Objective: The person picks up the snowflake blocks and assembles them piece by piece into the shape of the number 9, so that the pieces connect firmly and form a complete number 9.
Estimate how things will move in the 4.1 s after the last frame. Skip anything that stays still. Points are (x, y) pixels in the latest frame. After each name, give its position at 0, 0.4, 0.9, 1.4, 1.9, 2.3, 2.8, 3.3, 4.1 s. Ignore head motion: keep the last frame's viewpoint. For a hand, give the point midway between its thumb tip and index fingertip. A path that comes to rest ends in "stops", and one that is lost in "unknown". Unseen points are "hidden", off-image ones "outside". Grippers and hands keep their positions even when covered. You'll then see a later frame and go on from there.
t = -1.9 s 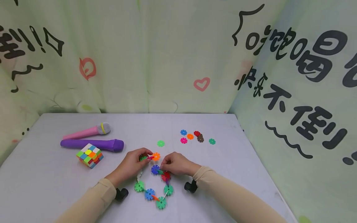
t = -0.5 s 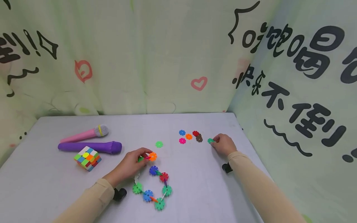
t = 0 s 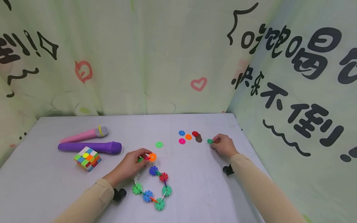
dark green snowflake block: (210, 141) (190, 146) (162, 158) (157, 157) (155, 156) (156, 157) (155, 157) (156, 156) (151, 156)
right hand: (215, 143) (196, 147) (171, 158) (165, 158) (163, 158) (164, 158) (164, 159) (164, 159) (165, 163)

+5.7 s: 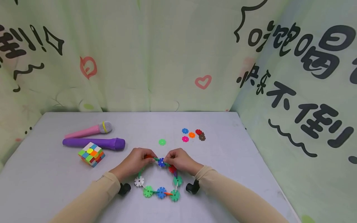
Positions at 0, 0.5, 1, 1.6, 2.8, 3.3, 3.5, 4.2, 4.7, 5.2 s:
multicolored snowflake block assembly: (158, 178) (158, 178) (159, 181) (160, 181) (157, 175) (159, 169) (160, 169) stops
dark green snowflake block: (157, 159) (157, 159) (158, 163) (157, 163) (152, 159) (150, 156) (150, 157) (149, 157) (150, 159) (149, 162)
left hand: (161, 159) (162, 160) (162, 163) (162, 162) (158, 159) (155, 156) (155, 157) (154, 158) (156, 159) (155, 162)
right hand: (170, 160) (169, 161) (171, 163) (171, 164) (175, 158) (179, 159) (180, 158) (182, 156) stops

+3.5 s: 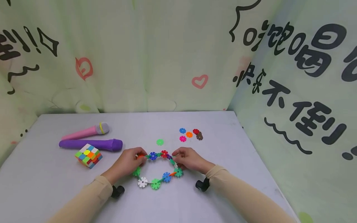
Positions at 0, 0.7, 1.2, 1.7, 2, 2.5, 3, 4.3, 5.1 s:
multicolored snowflake block assembly: (158, 169) (158, 169) (159, 169) (160, 170) (160, 170) (159, 171) (160, 175) (158, 183) (158, 185)
dark green snowflake block: (148, 157) (147, 157) (147, 159) (147, 162) (147, 163) (146, 169) (146, 176) (145, 190) (146, 194)
pink snowflake block: (183, 139) (183, 139) (183, 139) (183, 139) (183, 139) (183, 139) (183, 139) (183, 139) (174, 156)
left hand: (152, 157) (152, 158) (153, 159) (153, 162) (153, 163) (154, 162) (158, 163) (163, 162) (165, 162)
right hand: (178, 157) (180, 156) (180, 155) (180, 154) (182, 157) (181, 153) (180, 156) (190, 140) (183, 155)

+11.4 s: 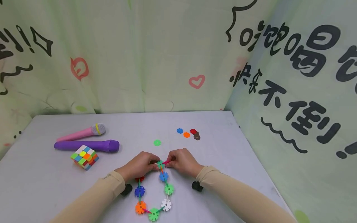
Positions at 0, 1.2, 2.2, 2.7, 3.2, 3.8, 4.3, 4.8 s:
multicolored snowflake block assembly: (154, 190) (152, 190) (147, 187) (145, 188) stops
dark green snowflake block: (140, 199) (137, 198) (132, 193) (129, 192) stops
brown snowflake block: (197, 138) (197, 138) (197, 138) (196, 135) (184, 151) (169, 161) (168, 160) (165, 160)
right hand: (171, 163) (172, 164) (188, 150) (201, 137) (191, 149) (176, 161) (175, 160) (172, 161)

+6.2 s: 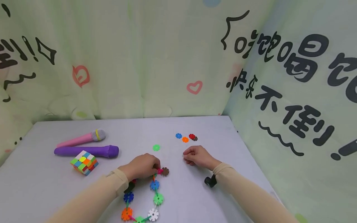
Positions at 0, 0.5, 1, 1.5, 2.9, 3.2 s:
orange snowflake block: (185, 140) (185, 140) (185, 140) (188, 144) (170, 173) (170, 172)
right hand: (189, 155) (197, 147) (189, 140) (192, 144) (177, 172) (177, 171)

